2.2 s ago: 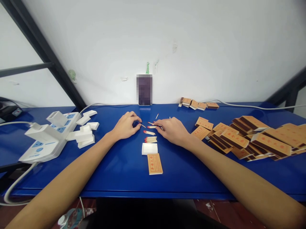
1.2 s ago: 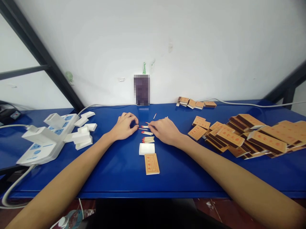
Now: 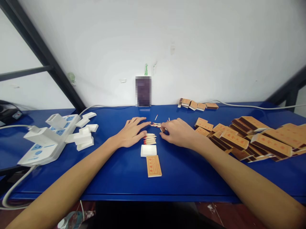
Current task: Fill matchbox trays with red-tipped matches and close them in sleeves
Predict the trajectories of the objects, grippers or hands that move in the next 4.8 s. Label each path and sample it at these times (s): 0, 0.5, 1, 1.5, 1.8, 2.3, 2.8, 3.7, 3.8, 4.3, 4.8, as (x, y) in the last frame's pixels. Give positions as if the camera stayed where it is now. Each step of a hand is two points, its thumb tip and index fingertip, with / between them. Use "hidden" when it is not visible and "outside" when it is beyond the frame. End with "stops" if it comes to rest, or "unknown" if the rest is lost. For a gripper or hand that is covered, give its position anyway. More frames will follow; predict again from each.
left hand: (146, 131)/(151, 124) (147, 132)/(151, 125) (147, 132)/(151, 128) (141, 125)/(141, 132) (141, 124)/(144, 125) (142, 126)/(143, 127) (145, 125)/(146, 127) (149, 129)/(148, 130) stops
right hand: (162, 132)/(165, 133) (163, 128)/(160, 126) (162, 127)/(159, 128) (156, 129)/(155, 130) (155, 129)/(155, 130) (158, 129)/(156, 132) (152, 130)/(150, 132) (158, 130)/(155, 127) (158, 130)/(154, 127) (159, 128)/(157, 126) (161, 126)/(158, 125)

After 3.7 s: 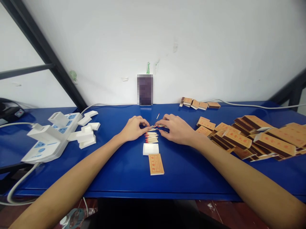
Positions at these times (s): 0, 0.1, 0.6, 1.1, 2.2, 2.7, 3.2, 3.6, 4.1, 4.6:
left hand: (150, 128)/(150, 128) (150, 128)/(150, 128) (150, 128)/(150, 129) (149, 128)/(149, 130) (151, 130)/(157, 125) (154, 133)/(160, 126) (154, 133)/(159, 126) (155, 134)/(160, 127) (154, 131)/(159, 126) (150, 123)/(151, 129)

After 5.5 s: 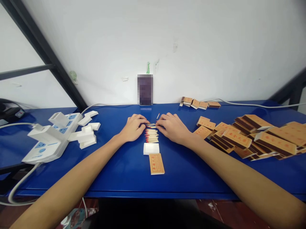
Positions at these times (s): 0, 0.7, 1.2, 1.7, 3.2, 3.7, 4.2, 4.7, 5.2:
left hand: (144, 124)/(150, 125) (145, 127)/(151, 129) (150, 128)/(157, 126) (168, 127)/(168, 123) (141, 119)/(141, 120) (145, 122)/(147, 124) (147, 125)/(147, 126) (152, 115)/(151, 118) (145, 117)/(149, 121)
right hand: (157, 126)/(157, 128) (171, 122)/(169, 122) (178, 121)/(175, 122) (173, 118)/(175, 121) (155, 122)/(155, 125) (161, 124)/(156, 124) (160, 124)/(155, 126) (152, 116)/(152, 114) (154, 120)/(149, 120)

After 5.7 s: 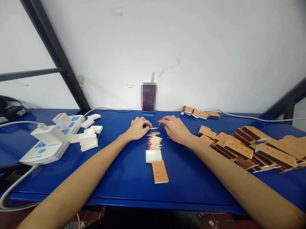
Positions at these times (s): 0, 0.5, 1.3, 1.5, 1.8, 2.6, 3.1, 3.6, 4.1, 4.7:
small cluster of matches: (180, 137) (180, 137) (180, 137) (180, 137) (180, 137) (180, 137) (180, 135) (179, 133) (169, 126) (161, 122)
right hand: (165, 125)/(158, 123) (162, 128)/(154, 129) (161, 128)/(160, 131) (164, 121)/(162, 125) (177, 123)/(178, 127) (170, 126)/(171, 124) (176, 126)/(178, 131) (179, 137)/(177, 132) (174, 128)/(171, 129) (160, 123)/(156, 121)

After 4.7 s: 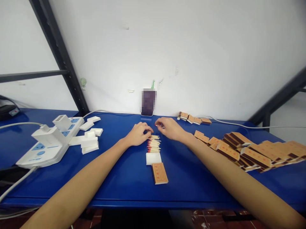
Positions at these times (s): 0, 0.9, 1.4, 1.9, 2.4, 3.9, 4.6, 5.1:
white matchbox tray: (153, 158) (153, 158) (153, 158) (154, 162) (151, 148) (151, 138) (153, 150) (153, 150)
bunch of red-tipped matches: (153, 144) (154, 144) (152, 141) (153, 139) (155, 137) (152, 137) (152, 148) (152, 148)
left hand: (150, 132)/(153, 134) (148, 125)/(147, 131) (150, 169)/(147, 154) (152, 173)/(148, 159) (150, 154)/(146, 148) (152, 141)/(149, 138) (153, 155)/(146, 147) (153, 155)/(148, 148)
right hand: (159, 127)/(155, 125) (154, 153)/(149, 134) (154, 145)/(148, 138) (154, 141)/(150, 139) (157, 138)/(154, 137) (159, 142)/(152, 135) (162, 145)/(156, 145) (161, 143)/(155, 138)

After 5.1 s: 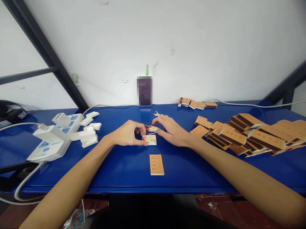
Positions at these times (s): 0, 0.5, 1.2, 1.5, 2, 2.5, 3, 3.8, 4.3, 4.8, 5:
left hand: (149, 145)/(144, 138) (149, 146)/(139, 137) (150, 143)/(139, 134) (150, 143)/(141, 135) (150, 142)/(151, 134) (150, 142)/(152, 133) (151, 142)/(153, 132) (152, 141)/(154, 134) (152, 137)/(152, 136) (151, 139)/(150, 138) (150, 138)/(149, 138)
right hand: (157, 132)/(152, 128) (151, 128)/(148, 129) (151, 137)/(148, 138) (152, 136)/(147, 135) (163, 136)/(165, 138) (163, 137)/(165, 139) (156, 135)/(157, 136) (158, 134)/(160, 138) (158, 135)/(160, 137) (159, 129)/(158, 130) (156, 130)/(154, 126)

